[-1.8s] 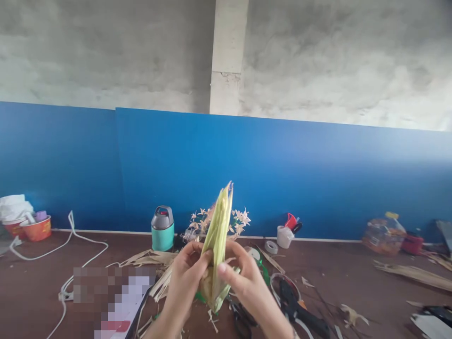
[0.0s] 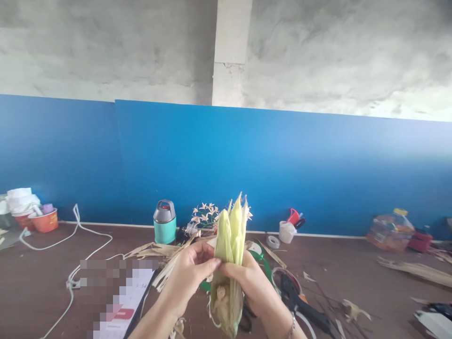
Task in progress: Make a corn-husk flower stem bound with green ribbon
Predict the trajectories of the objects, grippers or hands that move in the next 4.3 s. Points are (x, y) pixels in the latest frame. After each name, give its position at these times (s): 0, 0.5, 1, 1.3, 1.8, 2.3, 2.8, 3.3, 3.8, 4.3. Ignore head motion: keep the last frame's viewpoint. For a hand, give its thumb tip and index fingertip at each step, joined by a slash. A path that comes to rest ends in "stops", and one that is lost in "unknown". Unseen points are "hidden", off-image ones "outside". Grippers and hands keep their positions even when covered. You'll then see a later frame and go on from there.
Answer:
pale green corn husk bundle: (230, 266) (234, 266) (227, 264) (228, 262) (229, 259) (233, 261) (237, 261) (236, 261) (234, 263) (253, 254)
left hand: (222, 257)/(213, 260) (220, 251)/(215, 260) (208, 241)/(204, 246) (205, 239)/(201, 244) (202, 239)/(198, 236) (213, 262)/(218, 269) (213, 261)/(218, 268) (217, 261)/(219, 269) (211, 260)/(213, 267) (191, 228)/(190, 236)
right hand: (222, 268)/(218, 256) (222, 261)/(219, 252) (226, 261)/(221, 244) (231, 258)/(225, 243) (228, 254)/(225, 239) (228, 264)/(236, 261) (229, 261)/(231, 246) (221, 269)/(222, 251) (221, 266)/(220, 257) (244, 246)/(244, 240)

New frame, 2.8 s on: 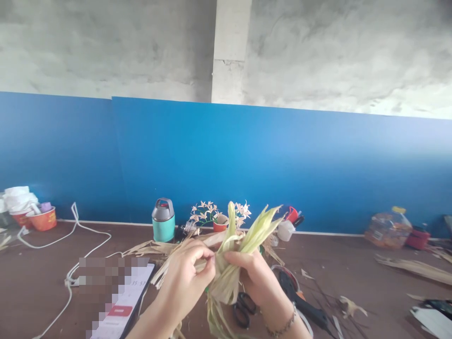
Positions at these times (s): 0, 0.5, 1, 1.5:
pale green corn husk bundle: (234, 259) (234, 259) (232, 261) (251, 252)
left hand: (210, 258)/(216, 266) (215, 259)/(217, 267) (209, 258)/(211, 265) (189, 226)/(188, 234)
right hand: (227, 258)/(229, 244) (219, 267)/(219, 249) (218, 264)/(218, 255) (242, 243)/(242, 237)

